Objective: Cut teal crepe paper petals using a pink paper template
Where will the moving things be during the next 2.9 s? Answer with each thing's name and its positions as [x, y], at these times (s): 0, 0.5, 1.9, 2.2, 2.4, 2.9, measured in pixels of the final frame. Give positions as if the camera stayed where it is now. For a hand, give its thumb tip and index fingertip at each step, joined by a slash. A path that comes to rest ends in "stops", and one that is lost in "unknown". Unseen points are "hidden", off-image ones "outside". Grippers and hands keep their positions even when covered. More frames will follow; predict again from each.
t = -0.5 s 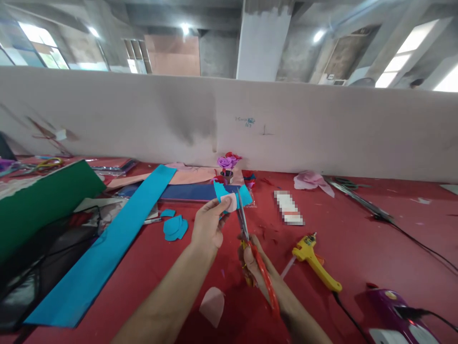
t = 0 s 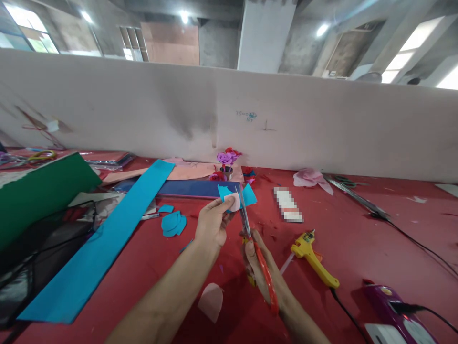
red and yellow handled scissors: [250, 239] hidden [234, 256] [243, 244] [248, 236] [247, 239]
small pink petal template: [233, 202] [232, 201] [209, 225] [212, 229] [230, 270] [229, 262]
teal crepe paper petal piece: [226, 194] [225, 193] [204, 223] [207, 223] [224, 257] [229, 251]
left hand: [235, 198]/[231, 197] [234, 197]/[229, 197] [211, 225]/[205, 212] [214, 231]/[210, 214] [231, 268]/[233, 231] [233, 262]/[234, 226]

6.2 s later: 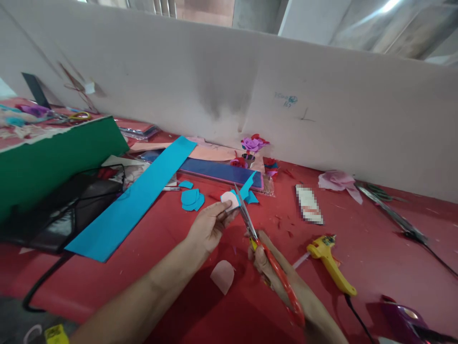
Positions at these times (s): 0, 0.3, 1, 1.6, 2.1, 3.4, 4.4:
small pink petal template: [229, 200] [230, 201] [227, 199] [222, 198] [220, 193] [233, 201] [233, 203]
teal crepe paper petal piece: [235, 198] [235, 197] [233, 195] [228, 195] [227, 193] [240, 206] hidden
left hand: [229, 203]/[228, 200] [229, 204]/[229, 200] [226, 202]/[226, 200] [223, 199]/[218, 201] [223, 195]/[219, 196] [236, 204]/[233, 204] [237, 204]/[235, 203]

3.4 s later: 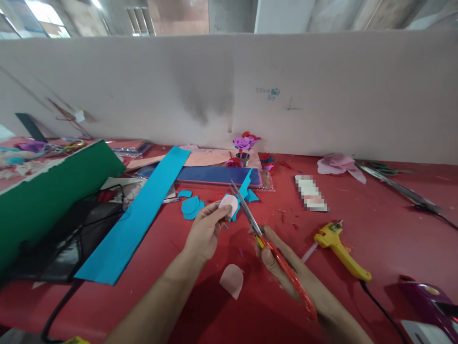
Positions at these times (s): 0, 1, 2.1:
red and yellow handled scissors: [261, 237] [261, 237] [293, 221]
small pink petal template: [229, 204] [229, 206] [259, 234]
teal crepe paper petal piece: [237, 208] hidden [266, 228]
left hand: [232, 207]/[229, 207] [233, 207]/[231, 206] [259, 239]/[260, 230]
right hand: [258, 250]/[251, 246] [259, 247]/[253, 246] [274, 229]/[279, 216]

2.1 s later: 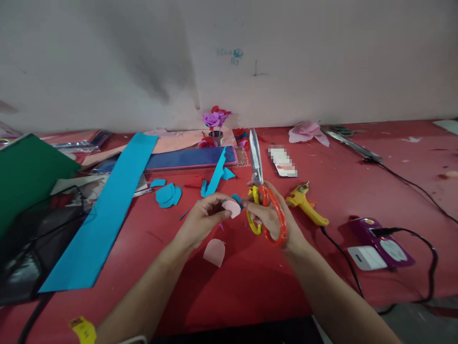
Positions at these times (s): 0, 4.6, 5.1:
small pink petal template: [231, 207] [226, 223] [226, 223]
teal crepe paper petal piece: [237, 201] [184, 182] [189, 185]
left hand: [232, 211]/[232, 204] [185, 181]/[182, 184] [190, 182]/[188, 188]

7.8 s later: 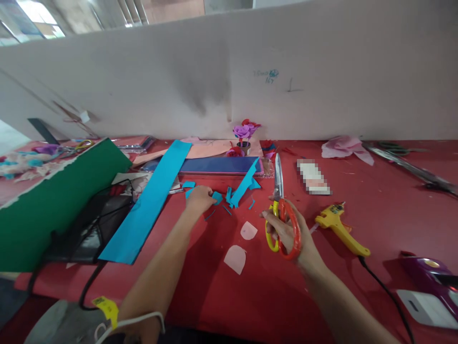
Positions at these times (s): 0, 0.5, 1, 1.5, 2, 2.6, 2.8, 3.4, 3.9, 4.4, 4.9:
red and yellow handled scissors: [279, 203] [280, 203] [282, 202] [280, 202] [280, 201] [290, 202] [289, 201] [290, 198] [278, 202] [274, 203] [282, 201]
jagged teal crepe paper offcuts: [245, 183] [245, 183] [245, 183] [245, 183] [246, 182] [271, 187] [267, 190] [261, 192] [263, 200] [258, 203] [257, 196]
left hand: [212, 202]/[209, 200] [214, 187]/[215, 183] [207, 180]/[208, 178] [209, 187]/[212, 187] [234, 197]/[233, 196] [262, 211]/[255, 210] [258, 211]/[252, 210] [244, 205]/[243, 203] [253, 211]/[259, 205] [262, 215]/[263, 222] [258, 211]/[255, 207]
right hand: [262, 209]/[269, 200] [264, 209]/[269, 201] [266, 209]/[269, 202] [266, 209]/[268, 200] [266, 208]/[269, 200] [270, 203]/[278, 204] [268, 205]/[280, 207] [270, 204]/[281, 206] [262, 210]/[270, 209] [258, 216]/[265, 199] [261, 208]/[275, 204]

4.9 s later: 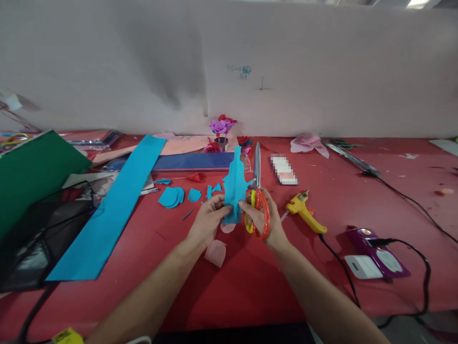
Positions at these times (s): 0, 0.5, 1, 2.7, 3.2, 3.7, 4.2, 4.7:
red and yellow handled scissors: [258, 192] [277, 184] [254, 190] [245, 197] [245, 197] [245, 197] [245, 197] [255, 192]
jagged teal crepe paper offcuts: [235, 189] [253, 194] [231, 186] [238, 209] [238, 205] [238, 207] [235, 202] [237, 194]
left hand: [236, 204]/[233, 200] [231, 206]/[230, 209] [224, 195]/[222, 198] [229, 212]/[233, 214] [231, 212]/[234, 213] [231, 213]/[235, 215] [228, 207]/[228, 210] [225, 186]/[233, 198]
right hand: [239, 201]/[251, 196] [260, 189]/[272, 184] [239, 202]/[248, 190] [243, 212]/[241, 192] [241, 211]/[240, 192] [241, 211]/[240, 192] [237, 209]/[241, 194] [240, 203]/[248, 195]

